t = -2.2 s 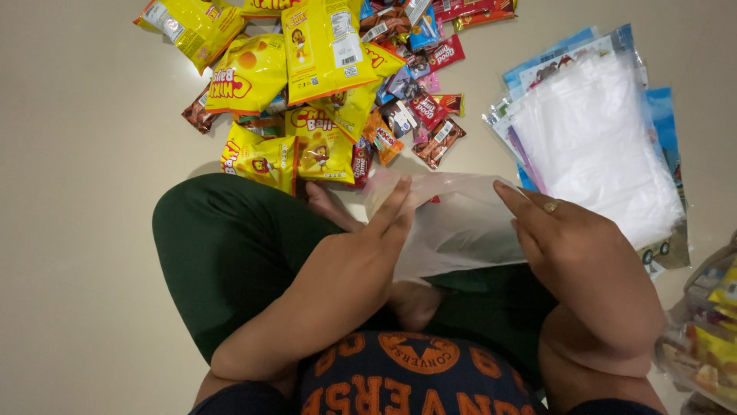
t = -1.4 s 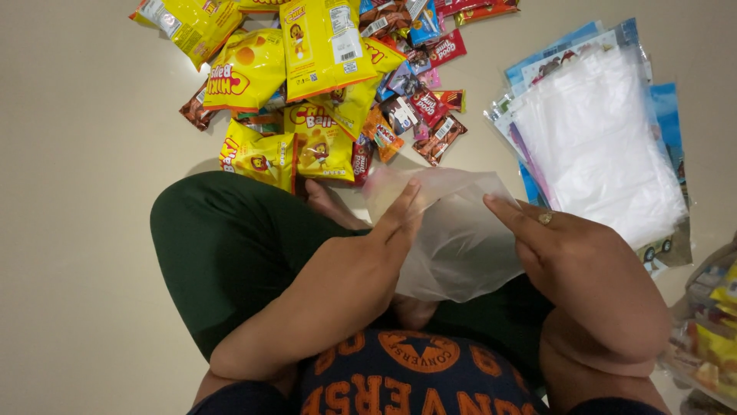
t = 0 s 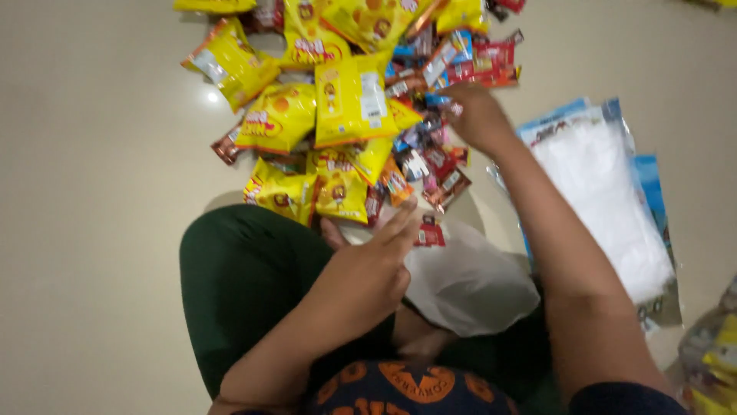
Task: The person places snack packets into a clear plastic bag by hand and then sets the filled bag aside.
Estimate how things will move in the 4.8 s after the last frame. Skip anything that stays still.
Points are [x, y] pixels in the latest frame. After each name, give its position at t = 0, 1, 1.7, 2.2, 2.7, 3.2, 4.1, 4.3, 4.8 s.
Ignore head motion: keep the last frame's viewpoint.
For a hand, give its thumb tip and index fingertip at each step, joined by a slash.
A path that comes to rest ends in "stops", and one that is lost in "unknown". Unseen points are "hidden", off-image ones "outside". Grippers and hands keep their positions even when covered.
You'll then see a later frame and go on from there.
clear plastic bag: [461, 271] [470, 254] [453, 232] [455, 237] [460, 241] [456, 234] [459, 240] [462, 246] [463, 273]
yellow Chiki Balls packet: [351, 99] [611, 150] [489, 283] [480, 276] [438, 242] [425, 235] [413, 215] [413, 225] [399, 247]
brown snack packet: [405, 84] [405, 84] [405, 84] [405, 84] [405, 84] [405, 84] [414, 83] [490, 80] [474, 306]
left hand: [398, 271]/[418, 214] [404, 266]/[430, 208] [396, 269]/[425, 216] [407, 257]/[423, 224] [400, 252]/[415, 202] [391, 240]/[406, 195] [392, 257]/[409, 207] [395, 286]/[421, 227] [407, 328]/[428, 261]
right hand: [444, 109]/[437, 93] [571, 178]/[575, 136] [548, 315]/[522, 250] [542, 315]/[518, 242] [489, 273]/[497, 232] [542, 258]/[498, 232] [422, 97]/[419, 76] [502, 102]/[504, 78] [497, 331]/[499, 303]

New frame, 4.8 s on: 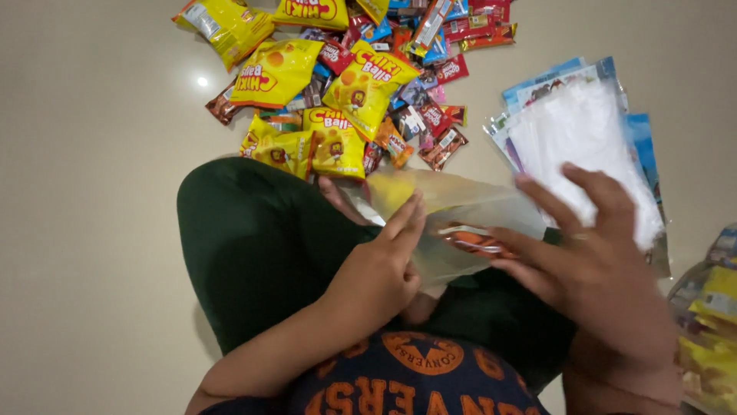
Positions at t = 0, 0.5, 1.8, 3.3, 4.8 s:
clear plastic bag: [461, 221] [459, 243] [619, 154] outside hidden
yellow Chiki Balls packet: [397, 194] [416, 211] [619, 147] outside hidden
left hand: [407, 269]/[426, 202] [410, 289]/[425, 224] [411, 194]/[410, 184] [433, 216]/[418, 221] [456, 220]/[450, 224]
right hand: [495, 264]/[496, 235] [540, 255]/[548, 224] [721, 177]/[697, 173] outside [507, 151]/[537, 125]

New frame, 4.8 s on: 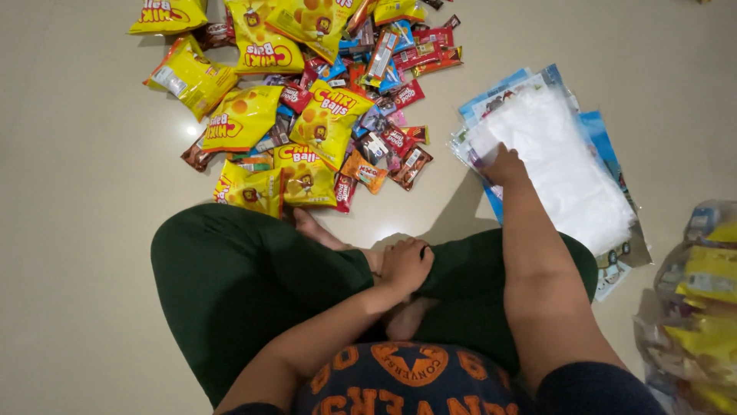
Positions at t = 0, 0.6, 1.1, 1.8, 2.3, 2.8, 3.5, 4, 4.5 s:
clear plastic bag: [555, 167] [551, 168] [452, 172] [442, 174] [423, 190] [427, 188] [405, 198] [408, 195] [399, 200]
clear plastic bag: hidden hidden [495, 179] [495, 183] [557, 148] [736, 169] [554, 183] stops
left hand: [430, 246]/[427, 249] [428, 244]/[427, 248] [397, 170]/[403, 177] [400, 207]/[404, 180] [398, 205]/[400, 194] [418, 185]/[420, 173] [376, 216]/[373, 187] [410, 220]/[397, 198] [370, 184]/[365, 187]
right hand: [475, 172]/[500, 144] [501, 160]/[511, 159] [435, 201]/[435, 188] [418, 203]/[418, 179] [621, 156]/[625, 171] outside [504, 144]/[518, 140] [415, 176]/[428, 171] [428, 211]/[426, 195]

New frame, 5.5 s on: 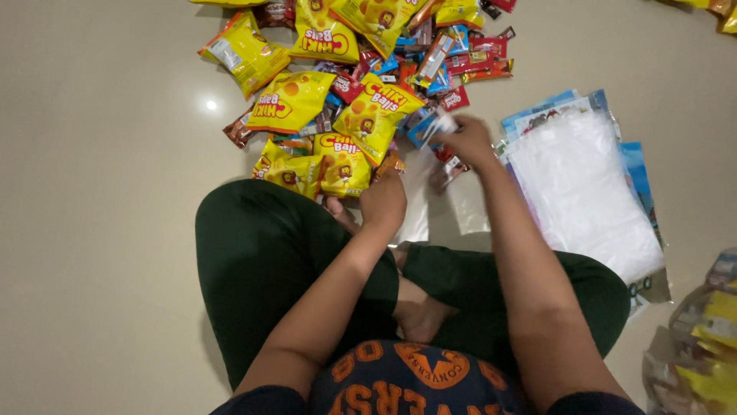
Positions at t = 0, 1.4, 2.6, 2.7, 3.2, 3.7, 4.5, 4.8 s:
clear plastic bag: [438, 202] [432, 199] [438, 200] [437, 201] [432, 204] [456, 219] [466, 263] [457, 264]
small blue milk carton: [430, 128] [475, 193] [433, 200] [430, 202] [418, 209] [442, 235] hidden hidden
left hand: [390, 183]/[393, 184] [424, 182]/[418, 178] [419, 178]/[421, 175] [416, 177]/[420, 174] [420, 175]/[425, 178] [485, 178]/[487, 184] [471, 250]/[501, 223] [473, 246]/[500, 226]
right hand: [427, 139]/[440, 125] [486, 180]/[470, 180] [430, 189]/[431, 201] [424, 189]/[428, 208] [419, 207]/[420, 207] [477, 228]/[468, 212] [510, 270]/[500, 260] [504, 258]/[500, 250]

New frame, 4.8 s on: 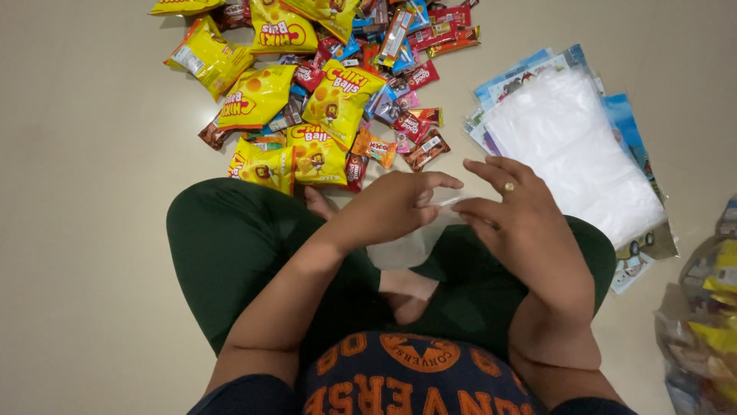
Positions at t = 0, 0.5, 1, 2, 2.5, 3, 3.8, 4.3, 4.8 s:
clear plastic bag: [420, 228] [435, 217] [436, 225] [416, 173] [429, 184] [427, 182] [403, 166] [411, 192] [400, 190]
small pink candy: [409, 100] [409, 100] [409, 100] [409, 100] [409, 100] [409, 100] [415, 103] [475, 49] [347, 130]
left hand: [435, 209]/[461, 186] [402, 214]/[439, 188] [380, 246]/[386, 233] [353, 175]/[370, 137] [355, 199]/[378, 144] [405, 256]/[425, 186] [374, 226]/[386, 147] [389, 245]/[378, 144] [376, 213]/[377, 133]
right hand: [464, 216]/[459, 209] [480, 230]/[466, 212] [498, 228]/[492, 219] [475, 173]/[461, 151] [496, 113]/[488, 94] [437, 127]/[430, 112] [422, 117]/[430, 98] [497, 71]/[509, 77] [404, 196]/[407, 162]

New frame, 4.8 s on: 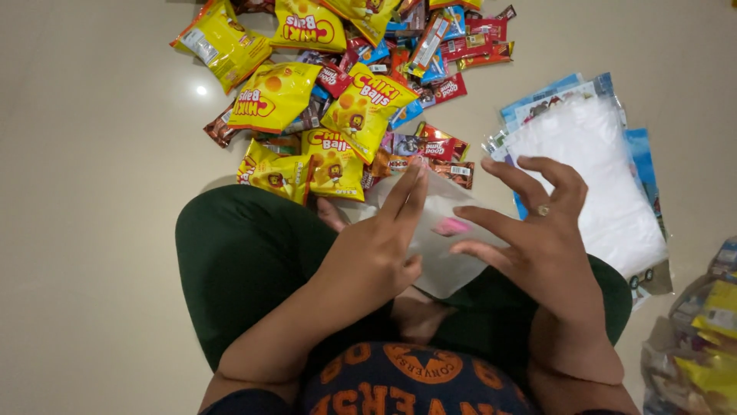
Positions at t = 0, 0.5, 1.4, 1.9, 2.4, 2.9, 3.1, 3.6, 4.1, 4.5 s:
clear plastic bag: [443, 236] [456, 232] [448, 223] [455, 235] [451, 237] [450, 234] [442, 230] [451, 237] [442, 239] [419, 216]
small pink candy: [419, 163] [419, 163] [426, 169] [554, 169] hidden hidden hidden hidden hidden hidden
yellow Chiki Balls packet: [367, 110] [367, 110] [367, 110] [367, 110] [367, 110] [367, 110] [361, 111] [551, 77] [611, 223] [502, 244]
left hand: [412, 255]/[426, 175] [375, 283]/[442, 232] [425, 258]/[435, 225] [406, 238]/[424, 193] [393, 241]/[425, 195] [407, 258]/[426, 204] [396, 244]/[423, 203] [401, 252]/[431, 197] [397, 245]/[418, 186] [402, 245]/[406, 170]
right hand: [451, 248]/[459, 213] [493, 136]/[494, 128] [418, 174]/[428, 161] [552, 148]/[547, 162] [500, 211]/[526, 168] [394, 92]/[391, 113] [375, 98]/[391, 106] [622, 73]/[566, 44] [669, 240]/[654, 174] [555, 262]/[560, 227]

